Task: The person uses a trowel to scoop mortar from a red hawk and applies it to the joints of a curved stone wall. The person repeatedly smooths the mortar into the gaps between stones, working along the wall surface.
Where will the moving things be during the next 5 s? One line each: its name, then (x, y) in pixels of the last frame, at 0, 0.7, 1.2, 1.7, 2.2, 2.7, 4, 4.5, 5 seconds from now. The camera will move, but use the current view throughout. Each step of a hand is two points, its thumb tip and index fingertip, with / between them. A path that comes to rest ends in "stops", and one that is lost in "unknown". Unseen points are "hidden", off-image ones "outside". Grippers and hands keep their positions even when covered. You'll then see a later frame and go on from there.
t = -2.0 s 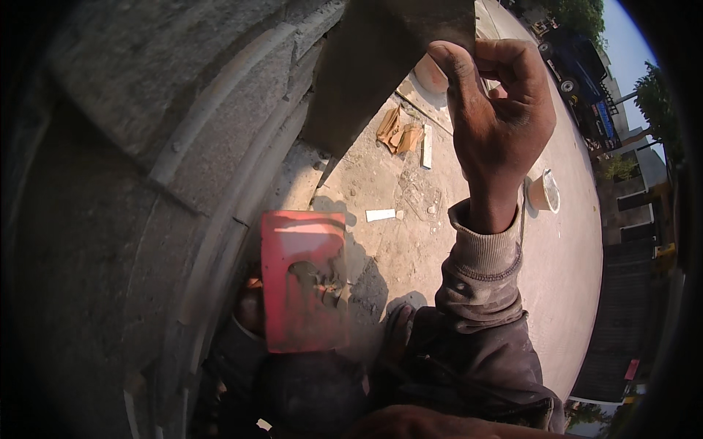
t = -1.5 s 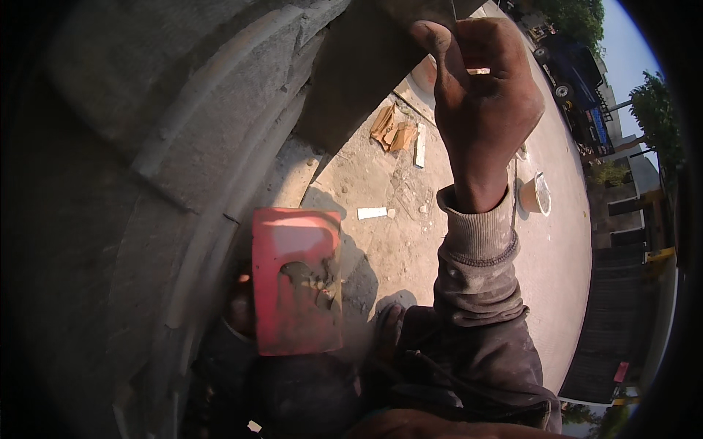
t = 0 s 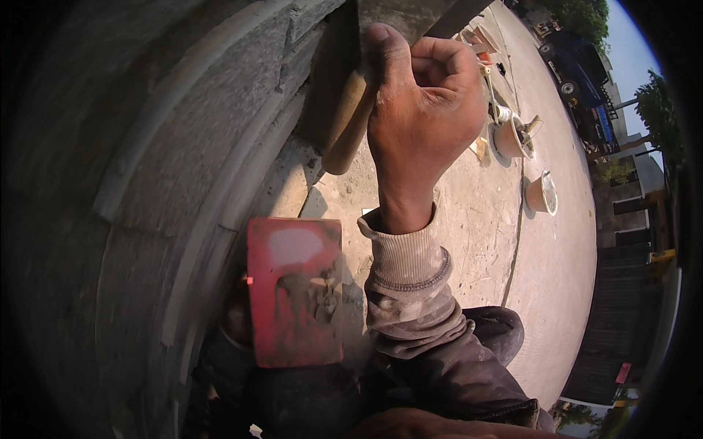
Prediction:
metal trowel with wooden handle: (373, 22) (415, 23) (491, 125) (421, 170) (389, 202) (367, 240) (379, 62) (376, 63) (372, 79)
red rectangular mortar hawk: (295, 292) (293, 287) (301, 274) (291, 235) (278, 225) (279, 232) (291, 302) (289, 296) (293, 295)
left hand: (225, 297)/(272, 267) (236, 278)/(284, 259) (274, 279)/(290, 227) (258, 262)/(253, 199) (255, 270)/(240, 214) (291, 263)/(251, 201) (270, 331)/(255, 283) (260, 321)/(252, 269) (268, 324)/(248, 267)
right hand: (378, 33)/(409, 53) (440, 34)/(466, 32) (505, 136)/(502, 119) (418, 191)/(430, 174) (400, 216)/(401, 201) (371, 250)/(380, 242) (393, 62)/(402, 75) (388, 71)/(405, 80) (386, 85)/(401, 93)

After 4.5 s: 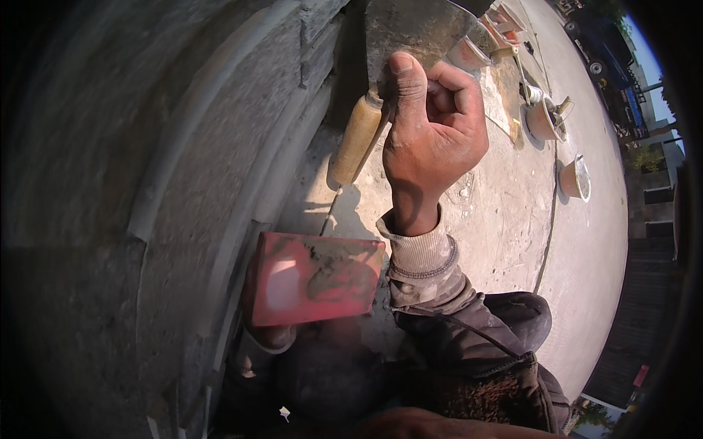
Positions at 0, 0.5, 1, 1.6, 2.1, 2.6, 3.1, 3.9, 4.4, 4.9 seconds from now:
metal trowel with wooden handle: (384, 55) (384, 70) (388, 53) (385, 52) (396, 40) (389, 18) (407, 55) (436, 2) (452, 21) (440, 11)
red rectangular mortar hawk: (317, 279) (321, 277) (321, 277) (319, 275) (318, 274) (317, 278) (318, 274) (318, 268) (319, 264) hidden
left hand: (289, 302)/(283, 254) (296, 305)/(279, 252) (292, 301)/(291, 251) (293, 300)/(292, 248) (292, 297)/(290, 241) (293, 303)/(285, 247) (286, 306)/(287, 240) unknown
right hand: (397, 62)/(415, 69) (398, 75)/(414, 81) (404, 51)/(419, 63) (401, 52)/(415, 67) (416, 46)/(432, 49) (413, 17)/(429, 29) (415, 59)/(430, 69) (456, 8)/(469, 2) (462, 30)/(479, 25) (447, 27)/(467, 14)

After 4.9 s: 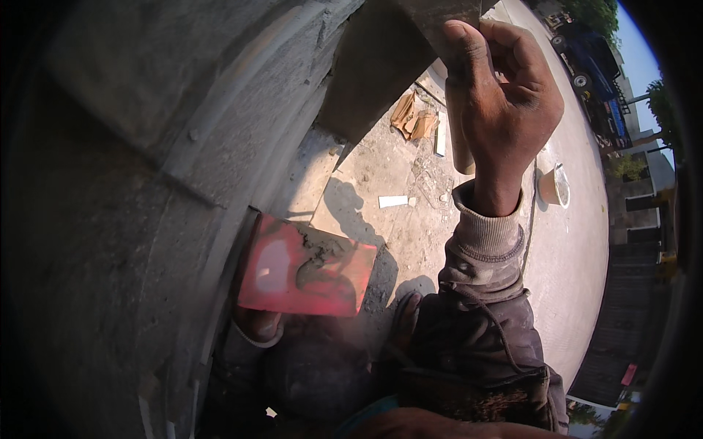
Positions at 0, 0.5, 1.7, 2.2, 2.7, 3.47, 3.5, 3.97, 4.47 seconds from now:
metal trowel with wooden handle: (445, 16) (431, 8) (470, 95) (374, 231) (419, 221) (404, 166) (402, 157) (356, 64) (342, 49)
red rectangular mortar hawk: hidden hidden (306, 277) (327, 263) (301, 223) (278, 254) (277, 256) (289, 271) (279, 283)
right hand: (451, 32)/(469, 22) (474, 3)/(478, 1) (487, 91)/(487, 95) (379, 218)/(380, 223) (417, 235)/(419, 220) (392, 182)/(407, 168) (392, 172)/(409, 158) (363, 68)/(379, 68) (363, 48)/(384, 59)

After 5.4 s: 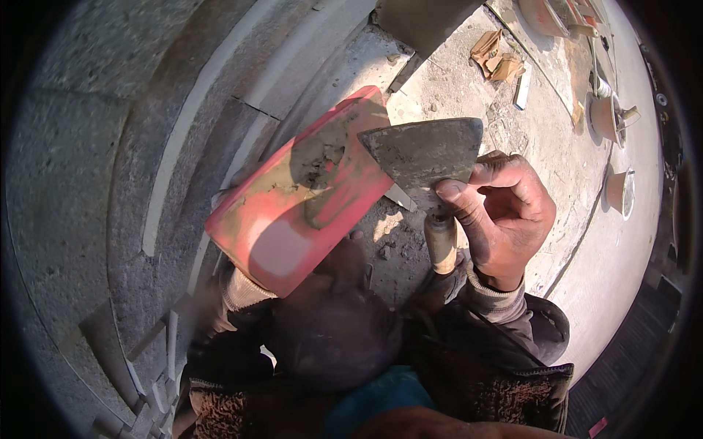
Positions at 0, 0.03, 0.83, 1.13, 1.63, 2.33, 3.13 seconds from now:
metal trowel with wooden handle: (431, 173) (425, 178) (432, 137) (453, 9) outside outside outside
red rectangular mortar hawk: (302, 192) (302, 193) (310, 193) (315, 202) stops
left hand: (307, 228)/(276, 171) (307, 227)/(276, 171) (316, 227)/(281, 174) (317, 225)/(283, 179) stops
right hand: (440, 189)/(466, 187) (434, 191)/(460, 189) (442, 150)/(460, 147) (471, 21)/(489, 23) outside outside outside

